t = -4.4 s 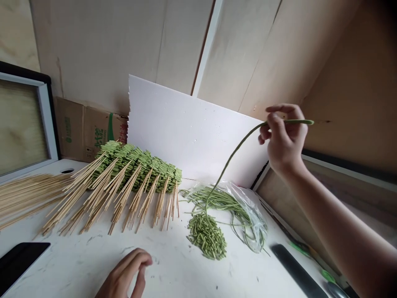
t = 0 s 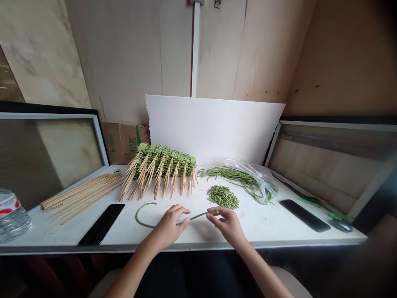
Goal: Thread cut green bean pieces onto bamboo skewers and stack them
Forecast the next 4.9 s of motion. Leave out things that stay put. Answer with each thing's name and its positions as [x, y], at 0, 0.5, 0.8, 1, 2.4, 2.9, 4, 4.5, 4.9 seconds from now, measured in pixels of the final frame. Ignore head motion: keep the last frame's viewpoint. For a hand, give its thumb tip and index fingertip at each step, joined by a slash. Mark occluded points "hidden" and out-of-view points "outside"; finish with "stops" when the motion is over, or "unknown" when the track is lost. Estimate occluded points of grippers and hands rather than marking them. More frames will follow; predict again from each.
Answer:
long green bean: [154, 227] [154, 232] [150, 232] [149, 233] [149, 236] [148, 235] [141, 236] [141, 234] [143, 229]
left hand: [188, 218]/[191, 214] [204, 220]/[207, 220] [202, 219]/[205, 219] [201, 219]/[203, 219] [204, 222]/[205, 232] [204, 220]/[203, 231] [192, 210]/[189, 207] [196, 213]/[196, 207] [197, 216]/[200, 216]
right hand: [208, 214]/[208, 212] [209, 221]/[208, 218] [211, 222]/[210, 219] [215, 218]/[213, 216] [208, 228]/[205, 230] [207, 228]/[204, 231] unknown

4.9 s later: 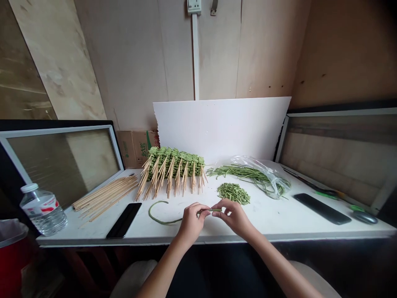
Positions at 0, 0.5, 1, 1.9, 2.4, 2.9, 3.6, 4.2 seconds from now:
left hand: [209, 210]/[212, 210] [212, 211]/[214, 215] [212, 213]/[214, 220] [210, 207]/[209, 221] [207, 209]/[211, 208] [211, 214]/[207, 205] [208, 219]/[214, 226] [212, 212]/[213, 222]
right hand: [213, 211]/[212, 209] [214, 211]/[213, 214] [214, 214]/[213, 216] [215, 209]/[215, 217] [222, 210]/[220, 210] [214, 214]/[212, 212] [214, 216]/[215, 220] [215, 214]/[214, 215]

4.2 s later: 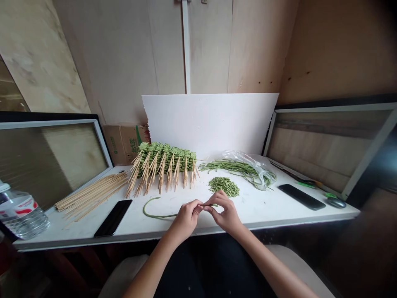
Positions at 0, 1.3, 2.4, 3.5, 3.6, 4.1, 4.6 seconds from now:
short green bean piece: hidden hidden hidden [207, 202] [211, 200] [216, 200] [216, 201]
left hand: [203, 205]/[204, 214] [199, 204]/[200, 199] [200, 209]/[204, 216] [203, 202]/[202, 214] [199, 200]/[199, 212] [195, 202]/[200, 202] [196, 205]/[200, 200]
right hand: [205, 206]/[204, 208] [217, 192]/[214, 200] [203, 207]/[204, 209] [206, 201]/[207, 204] [212, 197]/[212, 203] [215, 196]/[216, 199] [218, 191]/[214, 200]

